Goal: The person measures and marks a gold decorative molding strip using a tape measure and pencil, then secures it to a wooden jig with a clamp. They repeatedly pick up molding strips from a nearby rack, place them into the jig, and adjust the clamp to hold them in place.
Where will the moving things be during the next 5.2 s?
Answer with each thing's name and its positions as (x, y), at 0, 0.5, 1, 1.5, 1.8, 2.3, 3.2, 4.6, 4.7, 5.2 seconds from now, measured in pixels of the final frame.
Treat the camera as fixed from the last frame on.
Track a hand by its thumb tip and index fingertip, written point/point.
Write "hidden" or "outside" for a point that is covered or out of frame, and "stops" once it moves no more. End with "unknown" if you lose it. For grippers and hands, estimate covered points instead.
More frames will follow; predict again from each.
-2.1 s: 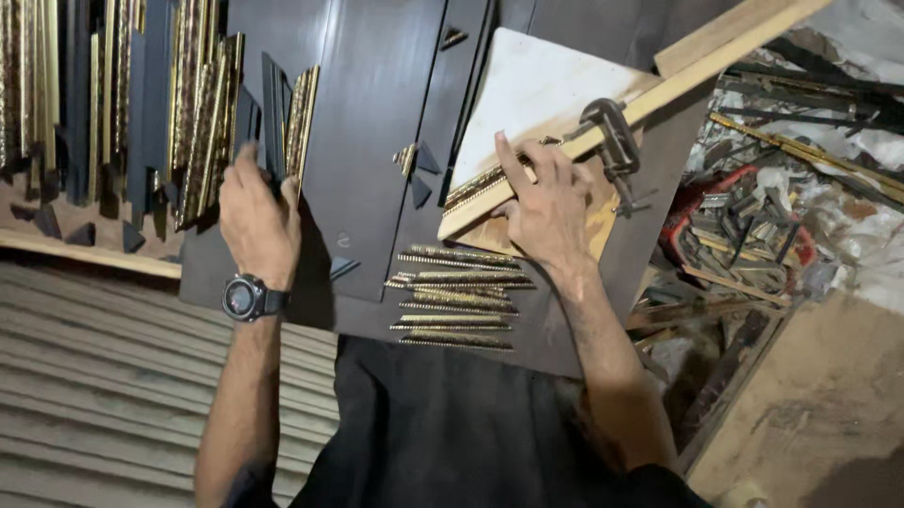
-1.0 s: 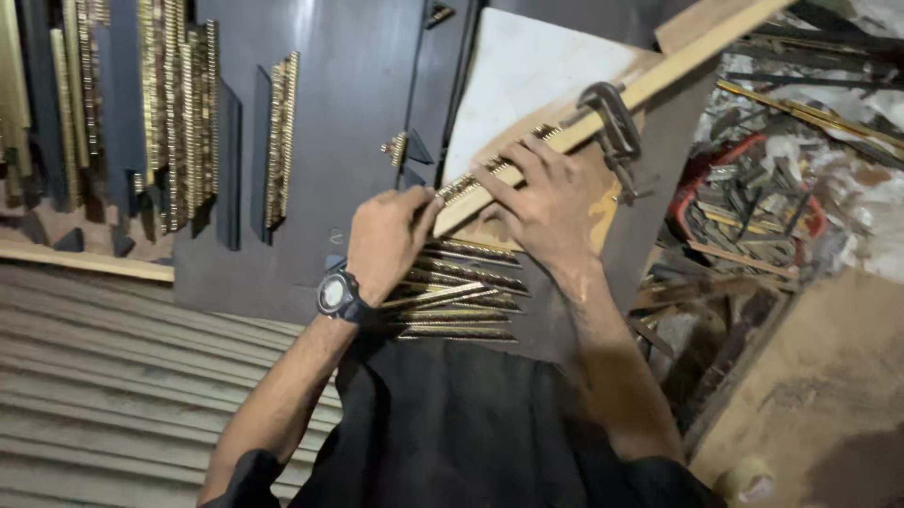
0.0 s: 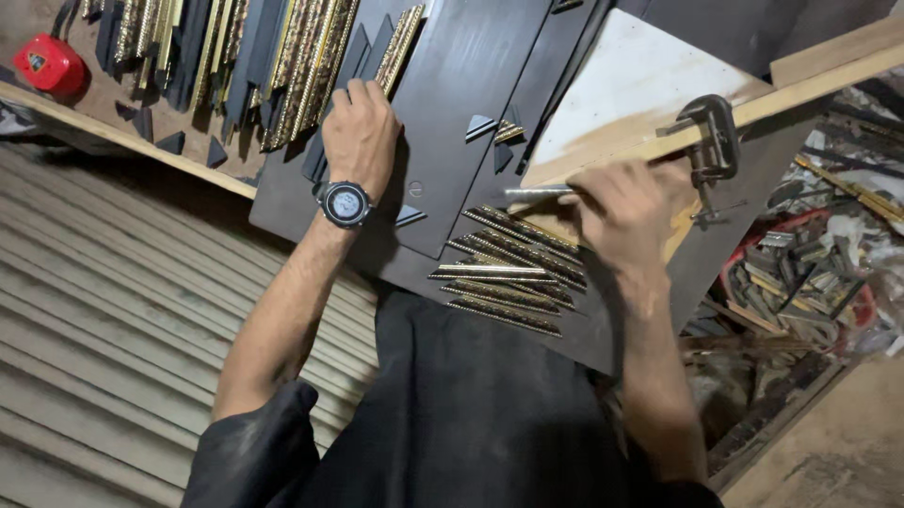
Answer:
wooden miter jig with C-clamp: (643, 148) (643, 148) (649, 156) (711, 87) (665, 153) (664, 151) (723, 101) (671, 151) stops
gold and black molding strip: (397, 56) (575, 162) (626, 149) (685, 76) (627, 144) (557, 227) (541, 240) stops
gold and black molding strip: (373, 54) (373, 54) (373, 54) (415, 91) (391, 79) (521, 140) (656, 101) (548, 256) (535, 258) (508, 280)
gold and black molding strip: (347, 63) (347, 63) (347, 63) (347, 63) (347, 63) (347, 63) (347, 63) outside outside (617, 172)
left hand: (380, 111)/(370, 102) (480, 199)/(470, 169) (516, 193)/(511, 180) (401, 138)/(373, 105) (363, 116)/(350, 118) (458, 169)/(463, 149) (460, 127)/(444, 115) outside outside (520, 197)/(523, 179)
right hand: (578, 191)/(578, 177) (533, 232)/(539, 207) (556, 211)/(568, 169) (663, 118)/(637, 85) (594, 170)/(590, 138) (540, 245)/(532, 221) (647, 139)/(634, 112) (566, 261)/(575, 249) (551, 268)/(559, 256) (559, 173)/(564, 161)

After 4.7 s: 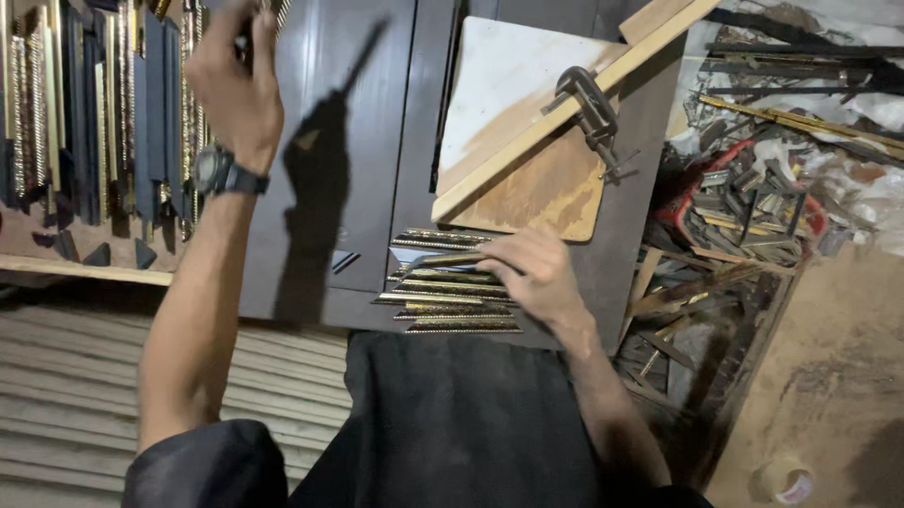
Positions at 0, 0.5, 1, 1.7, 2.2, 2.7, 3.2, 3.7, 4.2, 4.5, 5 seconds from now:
wooden miter jig with C-clamp: (540, 130) (540, 130) (539, 114) (542, 89) (552, 120) (552, 120) (562, 122) (560, 96) (548, 113) (548, 113) (534, 125)
gold and black molding strip: (455, 260) (439, 286) (439, 286) (439, 286) (439, 286) hidden hidden hidden hidden hidden hidden
gold and black molding strip: (271, 20) (483, 160) (482, 105) (467, 94) (425, 212) hidden hidden hidden hidden hidden hidden
gold and black molding strip: hidden (231, 110) (231, 110) (258, 98) (306, 126) (470, 165) (494, 145) (496, 119) (447, 237) hidden hidden
gold and black molding strip: hidden hidden hidden hidden (286, 72) (286, 72) (286, 72) (280, 97) (237, 77) (482, 110) (468, 112)
left hand: (263, 18)/(263, 12) (424, 205)/(419, 187) (440, 172)/(434, 169) (257, 145)/(237, 129) (286, 154)/(274, 119) (424, 189)/(419, 176) (432, 189)/(428, 181) (292, 154)/(262, 149) (280, 144)/(248, 126) (429, 193)/(426, 168) (425, 183)/(416, 183)
right hand: (480, 262)/(483, 248) (457, 170)/(457, 157) (482, 187)/(470, 146) (491, 141)/(474, 100) (464, 237)/(449, 224) (492, 159)/(500, 138) (507, 170)/(483, 144) (501, 152)/(488, 104) (469, 245)/(452, 230) (466, 166)/(461, 149) (481, 185)/(460, 153)

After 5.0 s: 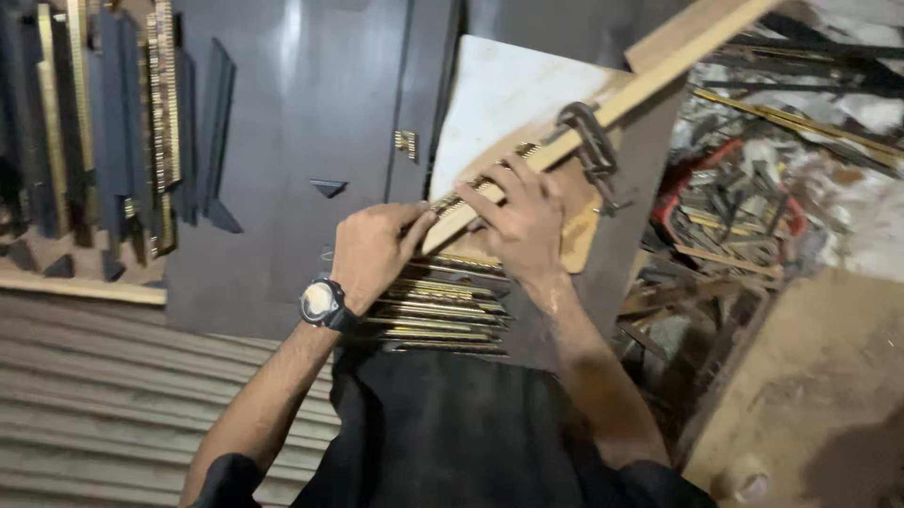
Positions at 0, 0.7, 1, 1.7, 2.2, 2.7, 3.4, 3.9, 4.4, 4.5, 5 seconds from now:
wooden miter jig with C-clamp: (540, 158) (558, 144) (542, 143) (541, 145) (576, 96) (549, 130) (548, 141) (533, 140) (575, 50) (549, 95) (440, 245)
gold and black molding strip: (480, 181) (497, 173) (451, 243) hidden hidden hidden hidden hidden hidden hidden hidden
gold and black molding strip: (215, 127) (267, 125) (271, 140) (474, 173) (502, 122) (478, 156) hidden hidden hidden hidden hidden
gold and black molding strip: hidden hidden hidden hidden hidden (253, 97) (459, 179) (471, 160) (509, 68) (487, 115) hidden
bundle of gold molding strips: (444, 306) (444, 306) (444, 306) (444, 306) (444, 306) (444, 306) (444, 306) (444, 306) (444, 306) (444, 306) (512, 331)
left hand: (427, 211)/(417, 210) (241, 157)/(232, 154) (251, 182)/(246, 163) (422, 203)/(415, 197) (268, 136)/(237, 126) (257, 143)/(226, 140) (417, 220)/(412, 194) (404, 192)/(393, 196) (330, 170)/(325, 166) (327, 170)/(323, 164) (460, 324)/(472, 223)
right hand: (483, 212)/(463, 181) (499, 188)/(488, 148) (474, 227)/(459, 217) (460, 202)/(468, 165) (533, 140)/(502, 118) (492, 185)/(477, 149) (453, 175)/(455, 164) (479, 183)/(452, 156) (498, 110)/(484, 85) (483, 135)/(474, 98) (461, 265)/(457, 256)

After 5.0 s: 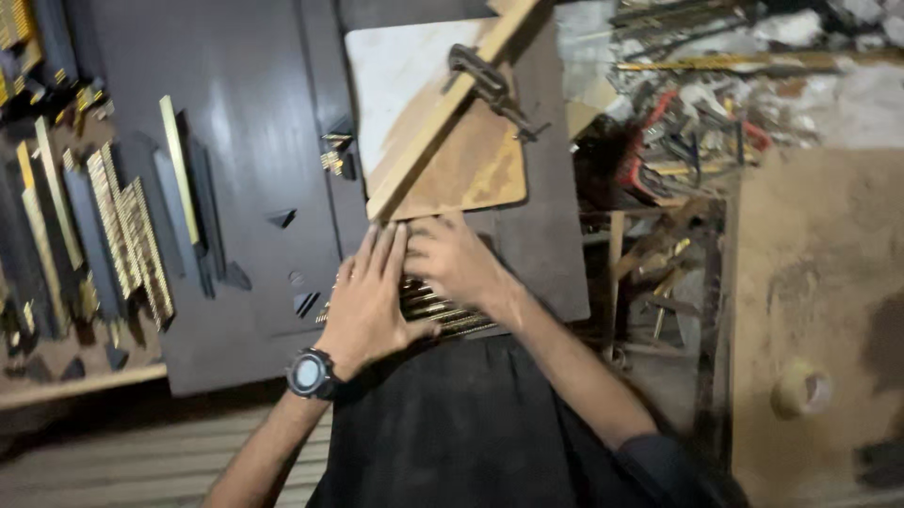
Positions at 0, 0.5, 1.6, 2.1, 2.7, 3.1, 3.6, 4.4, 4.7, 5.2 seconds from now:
wooden miter jig with C-clamp: (438, 120) (438, 120) (438, 120) (438, 120) (438, 120) (438, 120) (438, 120) (438, 120) (339, 143) (389, 140)
bundle of gold molding strips: (421, 299) (458, 368) (386, 375) (614, 373) (644, 367) (677, 337) (683, 352) hidden hidden hidden
left hand: (430, 321)/(398, 225) (417, 385)/(398, 326) (370, 364)/(364, 292) (539, 394)/(569, 313) (609, 366)/(611, 311) (649, 320)/(642, 311) (653, 335)/(644, 303) (242, 327)/(256, 309) outside outside
right hand: (419, 269)/(411, 261) (434, 402)/(458, 373) (348, 399)/(395, 333) (533, 354)/(534, 324) (571, 363)/(558, 331) (654, 326)/(647, 318) (666, 352)/(683, 358) (533, 265)/(532, 246) (359, 171)/(340, 124) (353, 138)/(387, 113)

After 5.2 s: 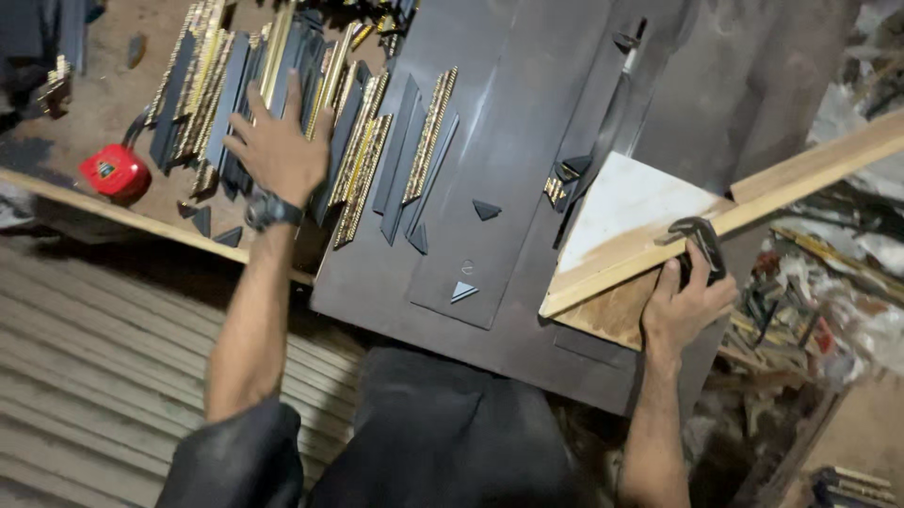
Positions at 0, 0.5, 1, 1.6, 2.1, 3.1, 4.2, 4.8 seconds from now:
wooden miter jig with C-clamp: (653, 251) (650, 249) (675, 271) (677, 287) (641, 256) (628, 265) (627, 265) (644, 256)
left hand: (323, 109)/(284, 70) (368, 172)/(349, 131) (345, 169)/(340, 169) (376, 184)/(366, 177) (368, 152)/(367, 145) (472, 114)/(474, 103) (460, 177)/(466, 147) (495, 68)/(497, 39)
right hand: (668, 257)/(690, 245) (658, 249)/(678, 236) (676, 271)/(692, 254) (666, 284)/(686, 271) (648, 259)/(663, 243) (642, 267)/(658, 250) (632, 266)/(653, 247) (652, 258)/(670, 243)

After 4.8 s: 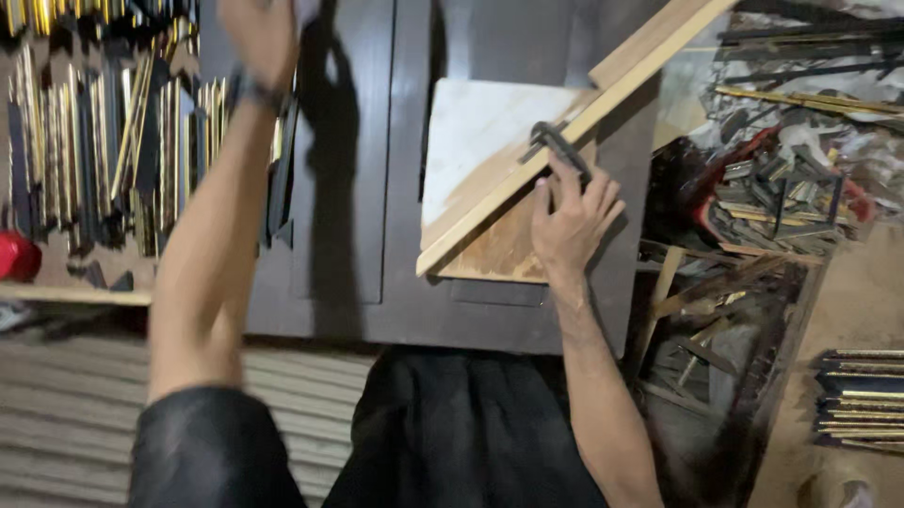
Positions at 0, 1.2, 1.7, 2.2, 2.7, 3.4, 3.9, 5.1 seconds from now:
wooden miter jig with C-clamp: (511, 181) (478, 163) (493, 126) (481, 146) (467, 153) (484, 144) (474, 151) (474, 151)
gold and black molding strip: hidden (416, 191) (434, 149) (397, 279) (397, 308) stops
gold and black molding strip: hidden (226, 130) (265, 131) (253, 158) (418, 177) (429, 189) (423, 321) (424, 327)
gold and black molding strip: hidden hidden hidden hidden hidden (258, 157) (408, 215) (408, 244)
left hand: (301, 21)/outside (404, 221)/(402, 223) (280, 169)/(253, 160) (266, 216)/(243, 204) (396, 218)/(390, 215) (256, 202)/(249, 199) (362, 261)/(358, 230) (228, 243)/(215, 250)
right hand: (541, 178)/(555, 155) (441, 211)/(418, 191) (461, 152)/(448, 138) (426, 275)/(417, 275) (435, 238)/(428, 208) (473, 201)/(448, 181) (452, 264)/(442, 250) (446, 235)/(423, 228)

